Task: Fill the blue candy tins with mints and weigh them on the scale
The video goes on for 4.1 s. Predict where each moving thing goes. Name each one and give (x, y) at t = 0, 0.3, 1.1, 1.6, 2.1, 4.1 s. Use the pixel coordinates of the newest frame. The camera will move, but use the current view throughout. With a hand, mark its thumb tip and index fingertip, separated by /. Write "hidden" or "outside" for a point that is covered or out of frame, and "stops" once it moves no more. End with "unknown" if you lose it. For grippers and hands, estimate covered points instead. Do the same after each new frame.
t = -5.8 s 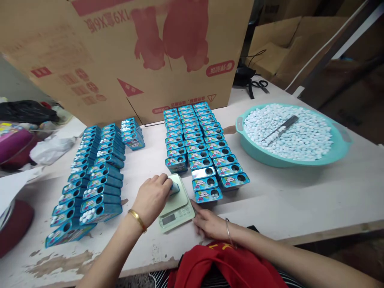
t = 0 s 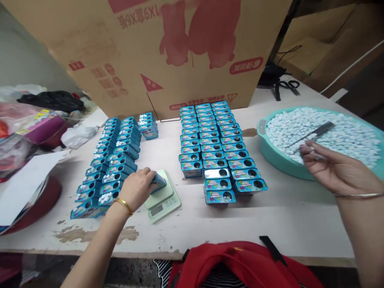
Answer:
handful of white mints: (312, 148) (244, 166) (152, 176) hidden hidden hidden
left hand: (157, 184)/(153, 182) (133, 200)/(130, 198) (139, 223)/(137, 220) (139, 223)/(138, 220) (139, 222)/(137, 220) (146, 221)/(140, 215)
right hand: (310, 150)/(310, 143) (243, 167)/(239, 160) (151, 180)/(148, 181) (145, 175)/(148, 177) (159, 180)/(165, 177) (243, 134)/(243, 135)

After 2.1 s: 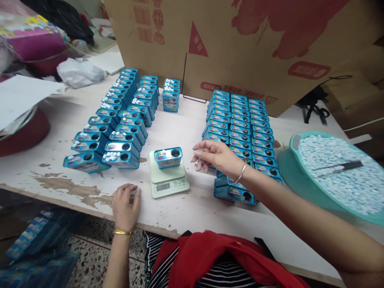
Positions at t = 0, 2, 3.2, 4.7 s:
left hand: (139, 190)/(137, 187) (147, 191)/(142, 183) stops
right hand: (192, 153)/(194, 152) (309, 136)/(303, 137) (188, 137)/(186, 136) (187, 139)/(188, 139)

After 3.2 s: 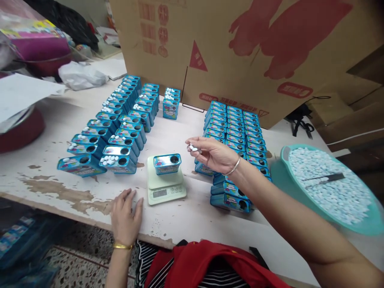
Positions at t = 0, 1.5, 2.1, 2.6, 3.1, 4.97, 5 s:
blue candy tin: (170, 109) (170, 109) (170, 109) (170, 109) (170, 109) (172, 117) (173, 120)
left hand: (141, 200)/(137, 191) (142, 199)/(137, 191) (142, 198)/(137, 190) (142, 198)/(137, 191) (142, 198)/(137, 190) (176, 115)/(174, 115) (176, 118)/(173, 117)
right hand: (189, 144)/(187, 143) (188, 147)/(188, 147) (175, 154)/(171, 154) (187, 147)/(183, 144) (176, 150)/(174, 148) (248, 215)/(240, 220) (248, 215)/(240, 220)

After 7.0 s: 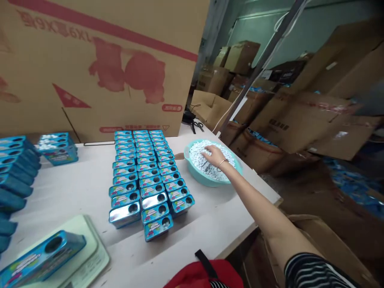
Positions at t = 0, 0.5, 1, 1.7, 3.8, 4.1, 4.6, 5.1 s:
right hand: (201, 153)/(202, 150) (201, 151)/(202, 149) (174, 158)/(174, 158) (49, 260)/(50, 258) (213, 180)/(222, 181) unknown

